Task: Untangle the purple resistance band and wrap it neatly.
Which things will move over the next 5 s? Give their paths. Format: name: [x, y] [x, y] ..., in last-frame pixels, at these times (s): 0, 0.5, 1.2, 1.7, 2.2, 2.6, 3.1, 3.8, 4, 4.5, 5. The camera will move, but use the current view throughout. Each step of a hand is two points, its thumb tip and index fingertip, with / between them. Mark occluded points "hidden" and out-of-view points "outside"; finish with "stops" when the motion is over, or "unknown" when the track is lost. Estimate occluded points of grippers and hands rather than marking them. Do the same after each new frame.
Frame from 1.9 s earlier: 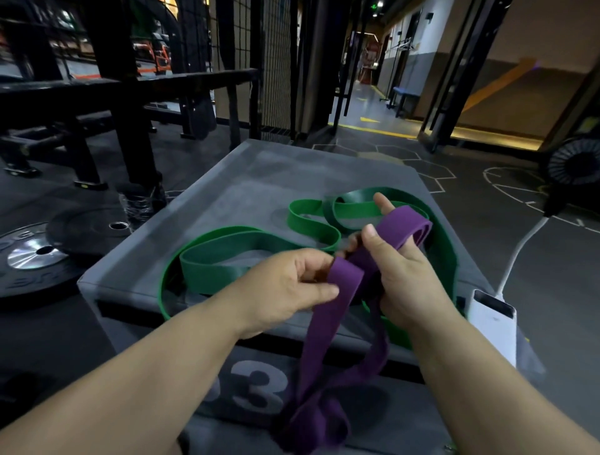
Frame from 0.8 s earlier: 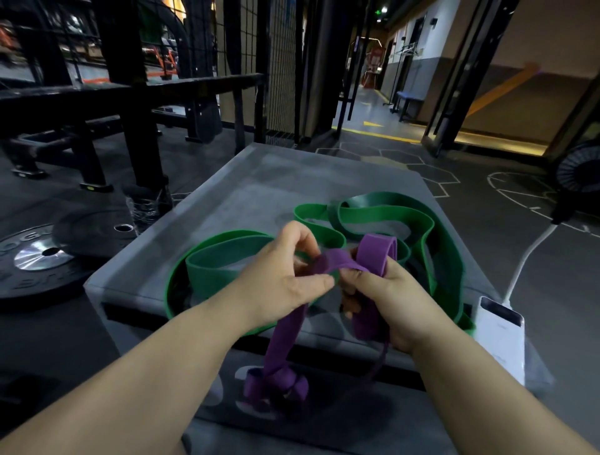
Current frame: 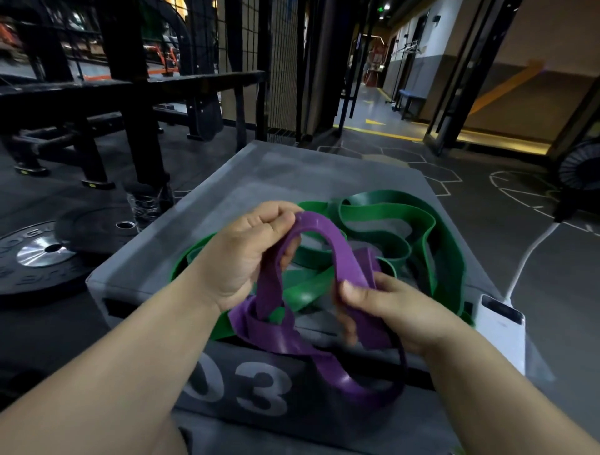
purple resistance band: [352, 277] [341, 312] [354, 318] [379, 298] [421, 281] [422, 272] [415, 280] [427, 263] [428, 269] [425, 275] [427, 276]
left hand: [298, 220]/[308, 222] [327, 234]/[342, 254] [347, 242]/[343, 250] [357, 295]/[362, 282] [349, 320]/[348, 314] [346, 311]/[343, 288] [346, 331]/[346, 288] [330, 314]/[320, 296] [319, 294]/[321, 280] [305, 285]/[311, 274] [329, 271]/[303, 281]
right hand: [337, 291]/[341, 311] [354, 293]/[349, 299] [371, 261]/[343, 269] [413, 210]/[368, 206] [474, 191]/[430, 169] [481, 195]/[445, 171] [435, 225]/[424, 182] [467, 200]/[458, 167] [473, 206]/[458, 177] [478, 218]/[450, 189] [479, 217]/[452, 189]

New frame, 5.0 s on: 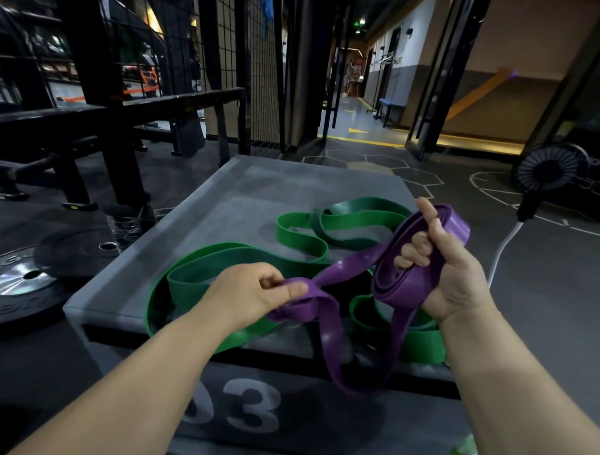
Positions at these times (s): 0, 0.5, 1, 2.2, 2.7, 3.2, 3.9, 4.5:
purple resistance band: [398, 281] [401, 276] [378, 290] [330, 276] [335, 279] [354, 274] [342, 287] [370, 285]
left hand: [306, 283]/[283, 294] [258, 291]/[250, 275] [269, 285]/[290, 270] [313, 275]/[309, 266] [319, 312]/[317, 306] [319, 307]/[313, 261] [328, 269]/[315, 238] [297, 268]/[276, 263]
right hand: [439, 223]/[416, 197] [457, 212]/[440, 191] [379, 238]/[376, 217] [322, 255]/[327, 272] [329, 252]/[329, 264] [362, 238]/[364, 252] [328, 251]/[328, 266] [419, 208]/[411, 252]

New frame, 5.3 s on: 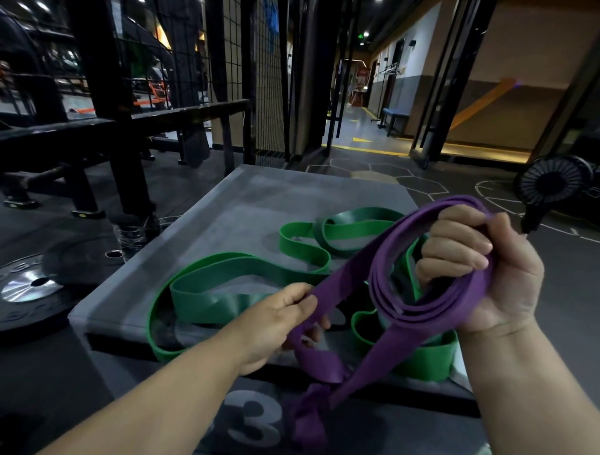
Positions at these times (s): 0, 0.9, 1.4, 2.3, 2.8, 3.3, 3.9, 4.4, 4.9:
purple resistance band: [403, 300] [361, 290] [357, 298] [356, 295] [404, 292] [412, 292] [364, 311] [383, 290] [380, 305]
left hand: [318, 299]/[328, 304] [338, 329]/[329, 313] [327, 297]/[314, 293] [322, 272]/[323, 282] [341, 332]/[312, 307] [325, 380]/[286, 349] [358, 340]/[354, 313] [285, 264]/[295, 267] [297, 344]/[292, 335]
right hand: [457, 207]/[449, 214] [363, 255]/[376, 231] [325, 279]/[345, 240] [333, 266]/[342, 283] [401, 237]/[401, 254] [416, 238]/[407, 254] [363, 247]/[360, 270] [375, 241]/[376, 276] [368, 251]/[376, 272]

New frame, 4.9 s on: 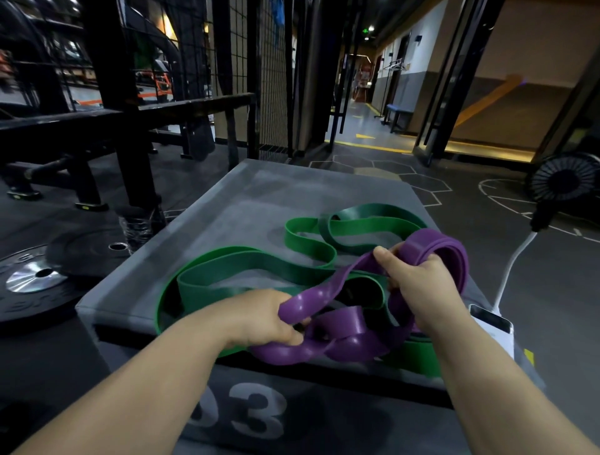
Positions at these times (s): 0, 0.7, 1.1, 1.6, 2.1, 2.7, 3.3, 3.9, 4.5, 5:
purple resistance band: [389, 300] [398, 286] [382, 283] [353, 290] [343, 292] [343, 303] [331, 304] [300, 300] [300, 284] [302, 289]
left hand: [305, 338]/[301, 329] [315, 284]/[293, 282] [314, 262]/[280, 241] [299, 240]/[310, 273] [338, 273]/[335, 279] [353, 277]/[334, 274] [337, 270]/[338, 266] [303, 248]/[294, 247] [299, 245]/[305, 260] [252, 214]/[273, 246]
right hand: [377, 246]/[384, 267] [382, 246]/[390, 271] [342, 291]/[358, 288] [332, 281]/[340, 308] [343, 261]/[335, 304] [352, 259]/[309, 294] [348, 252]/[312, 289] [281, 319]/[315, 297] [384, 259]/[378, 278] [349, 276]/[354, 286]

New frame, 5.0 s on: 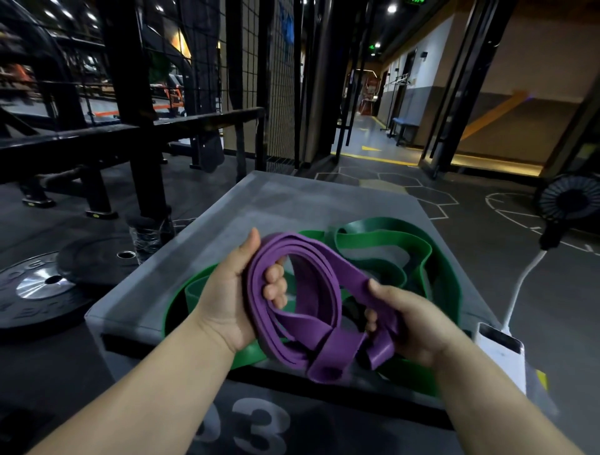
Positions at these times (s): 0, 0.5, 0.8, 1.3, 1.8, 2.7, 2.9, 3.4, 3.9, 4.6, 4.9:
purple resistance band: [309, 305] [286, 274] [283, 279] [252, 263] [236, 258] [225, 249] [229, 248] [229, 257] [280, 285] [304, 304] [304, 305]
left hand: [263, 232]/[282, 262] [232, 224]/[256, 240] [242, 226]/[255, 250] [180, 202]/[202, 220] [161, 199]/[183, 217] [135, 200]/[158, 215] [146, 199]/[170, 219] [142, 200]/[168, 215] [275, 235]/[296, 269] [310, 254]/[319, 283] [300, 249]/[315, 254]
right hand: [357, 293]/[361, 303] [339, 292]/[334, 296] [327, 296]/[327, 298] [368, 312]/[341, 289] [358, 298]/[371, 297] [396, 288]/[373, 268] [398, 276]/[387, 278] [365, 313]/[378, 295] [324, 301]/[333, 290] [320, 297]/[359, 257] [334, 283]/[343, 264]

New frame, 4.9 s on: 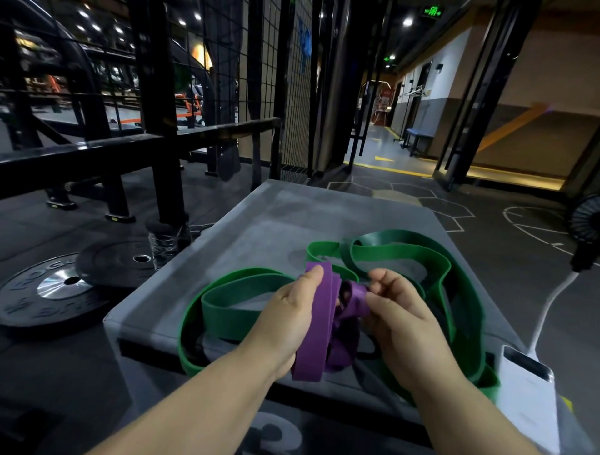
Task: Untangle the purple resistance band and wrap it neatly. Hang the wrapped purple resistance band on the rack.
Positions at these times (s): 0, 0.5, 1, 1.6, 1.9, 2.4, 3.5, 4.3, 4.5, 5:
purple resistance band: [323, 321] [331, 327] [336, 329] [341, 336] [357, 337] [368, 340] [373, 337] [307, 326] [220, 314] outside
left hand: [321, 263]/[334, 268] [330, 276]/[332, 273] [352, 283]/[349, 304] [346, 306]/[357, 321] [355, 309]/[323, 285] [372, 347]/[350, 291] [356, 336]/[353, 315] [287, 330]/[295, 290] [193, 299]/[209, 266] outside
right hand: [354, 299]/[364, 279] [346, 313]/[358, 305] [358, 296]/[357, 296] [338, 343]/[351, 297] [361, 329]/[361, 291] [381, 317]/[367, 267] [389, 316]/[366, 274] [320, 325]/[302, 282] [239, 311]/[232, 286] unknown

